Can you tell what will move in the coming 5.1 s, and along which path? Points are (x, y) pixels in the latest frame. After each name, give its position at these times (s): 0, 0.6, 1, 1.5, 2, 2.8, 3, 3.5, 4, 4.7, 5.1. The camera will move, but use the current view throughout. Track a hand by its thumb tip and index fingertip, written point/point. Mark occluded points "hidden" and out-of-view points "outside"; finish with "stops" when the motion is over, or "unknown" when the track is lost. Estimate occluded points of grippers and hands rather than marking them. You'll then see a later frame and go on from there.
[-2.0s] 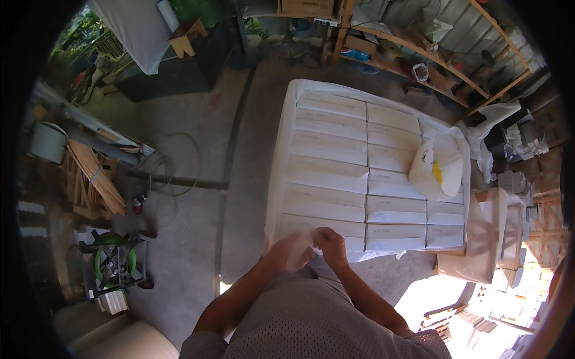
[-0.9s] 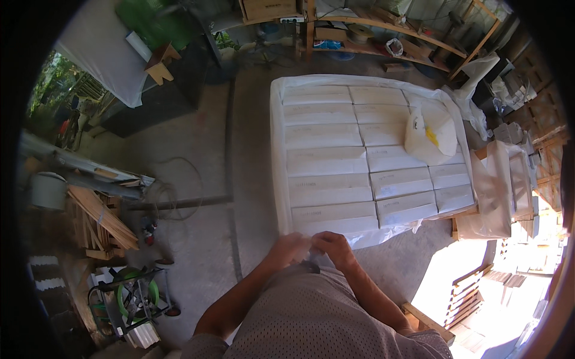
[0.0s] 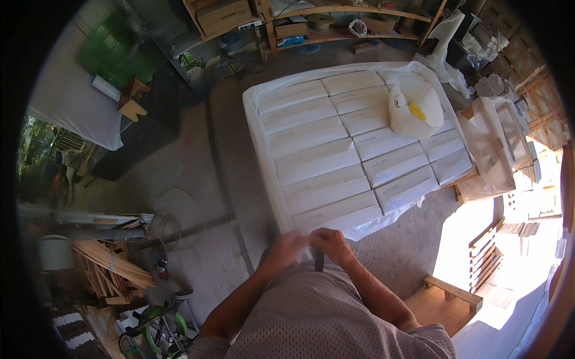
white sticker label: hidden hidden (303, 245) (305, 236) (304, 238) (322, 236) (317, 237) (314, 238) (313, 238) (318, 230) hidden
yellow label backing paper: hidden hidden hidden hidden hidden (288, 240) hidden hidden hidden (295, 240) (337, 201)
left hand: (305, 238)/(304, 243) (284, 247)/(284, 247) (293, 241)/(297, 243) (299, 238)/(299, 239) (300, 234)/(301, 233) (281, 230)/(282, 227) (291, 246)/(292, 245) (294, 251)/(293, 248) (288, 251)/(289, 248) (288, 236)/(290, 232) (291, 223)/(291, 223)
right hand: (312, 238)/(312, 239) (290, 247)/(292, 246) (305, 248)/(308, 243) (312, 241)/(311, 240) (306, 240)/(305, 240) (327, 241)/(326, 242) (322, 239)/(323, 240) (320, 239)/(321, 240) (320, 238)/(323, 241) (320, 226)/(318, 225) (296, 229)/(293, 225)

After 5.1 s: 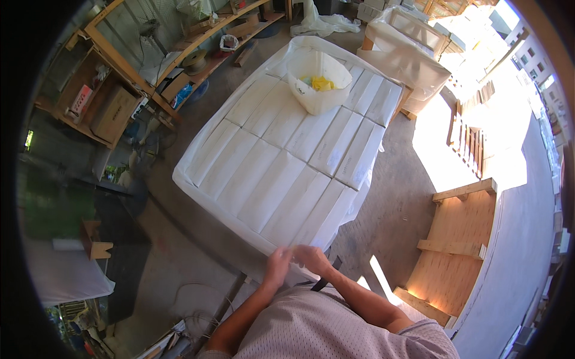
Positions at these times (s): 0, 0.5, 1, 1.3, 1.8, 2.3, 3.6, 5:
white plastic tub of yellow paper scraps: (319, 82) (319, 82) (325, 87) (337, 133) (339, 156) stops
yellow label backing paper: (312, 208) (321, 133) hidden hidden hidden hidden hidden hidden
left hand: (290, 252)/(291, 251) (277, 256)/(280, 262) (270, 254)/(275, 257) (277, 247)/(281, 251) (279, 239)/(291, 246) (274, 236)/(296, 242) (295, 248)/(300, 253) (297, 253)/(290, 255)
right hand: (297, 253)/(293, 252) (322, 135)/(321, 135) (328, 110)/(330, 114) (337, 174)/(340, 177) (333, 169)/(338, 161) (291, 256)/(285, 246) (306, 242)/(302, 247) (299, 250)/(302, 248)

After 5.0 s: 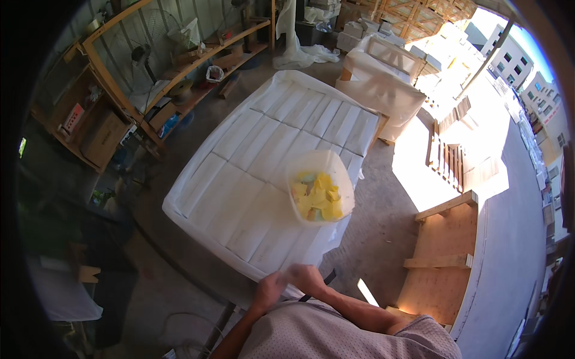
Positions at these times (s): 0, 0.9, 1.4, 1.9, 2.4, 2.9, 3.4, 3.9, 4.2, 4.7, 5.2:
white sticker label: hidden (283, 269) (291, 261) (305, 252) (356, 233) (303, 254) (284, 258) (284, 259) (284, 258) hidden hidden
yellow label backing paper: hidden hidden hidden (307, 259) (299, 187) hidden hidden hidden hidden hidden hidden
left hand: (286, 278)/(279, 280) (282, 273)/(281, 273) (290, 261)/(291, 258) (301, 249)/(299, 252) (300, 195)/(296, 193) (272, 242)/(273, 246) (272, 267)/(274, 273) (273, 267)/(273, 271) (273, 267)/(272, 269) (273, 268)/(271, 272) (254, 278)/(259, 285)
right hand: (287, 275)/(290, 274) (290, 267)/(291, 266) (296, 261)/(295, 261) (308, 250)/(305, 251) (358, 226)/(354, 228) (305, 250)/(307, 250) (287, 253)/(289, 252) (286, 254)/(289, 253) (285, 254)/(288, 253) (285, 252)/(289, 249) (286, 240)/(283, 240)

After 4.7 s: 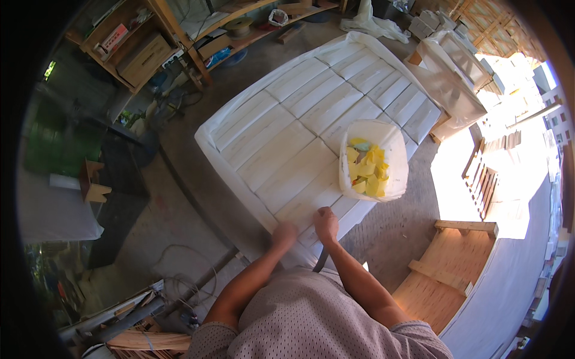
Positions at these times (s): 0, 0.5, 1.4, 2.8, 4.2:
small stack of white labels: hidden (267, 260) (258, 249) (252, 222) (261, 208)
left hand: (295, 227)/(291, 231) (274, 233)/(276, 241) (271, 229)/(277, 250) (266, 220)/(265, 226) (276, 202)/(274, 208)
right hand: (313, 214)/(318, 212) (319, 202)/(316, 201) (270, 246)/(273, 244) (276, 226)/(270, 226) (280, 207)/(276, 208)

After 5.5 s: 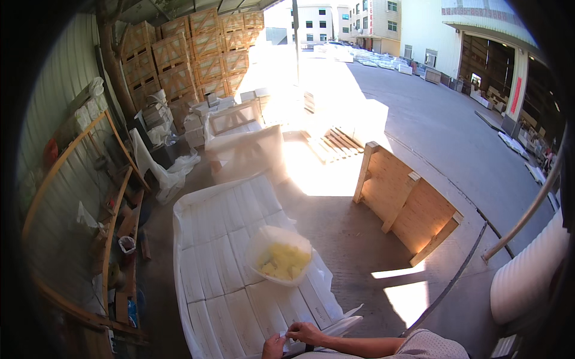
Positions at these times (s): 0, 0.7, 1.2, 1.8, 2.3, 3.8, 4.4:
white sticker label: (284, 337) (294, 322) (308, 319) (324, 314) (292, 323) hidden hidden
yellow label backing paper: hidden hidden (292, 308) (269, 250) hidden hidden hidden
left hand: (284, 338)/(284, 338) (292, 328)/(292, 327) (289, 312)/(288, 311) (274, 253)/(269, 251) (262, 339)/(262, 340) (292, 346)/(292, 336) (272, 338)/(287, 341)
right hand: (287, 334)/(289, 333) (297, 323)/(296, 325) (313, 305)/(310, 307) (330, 312)/(329, 314) (297, 320)/(299, 319) (280, 319)/(281, 321) (284, 348)/(282, 342)

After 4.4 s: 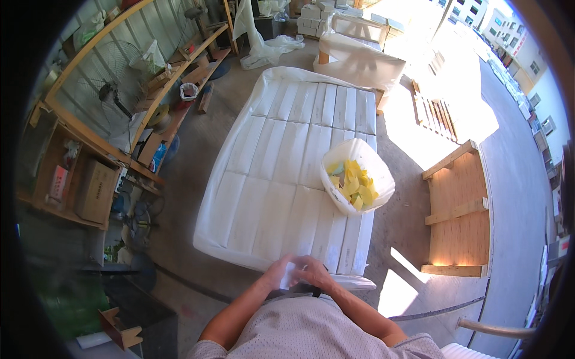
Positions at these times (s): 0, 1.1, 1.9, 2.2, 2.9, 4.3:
left hand: (290, 253)/(301, 264) (289, 255)/(303, 263) (294, 259)/(298, 264) (295, 261)/(297, 264) (296, 263)/(298, 266) (296, 258)/(298, 258)
right hand: (295, 271)/(296, 263) (309, 256)/(305, 256) (305, 258)/(300, 261) (304, 260)/(300, 264) (303, 264)/(301, 266) (304, 261)/(306, 258)

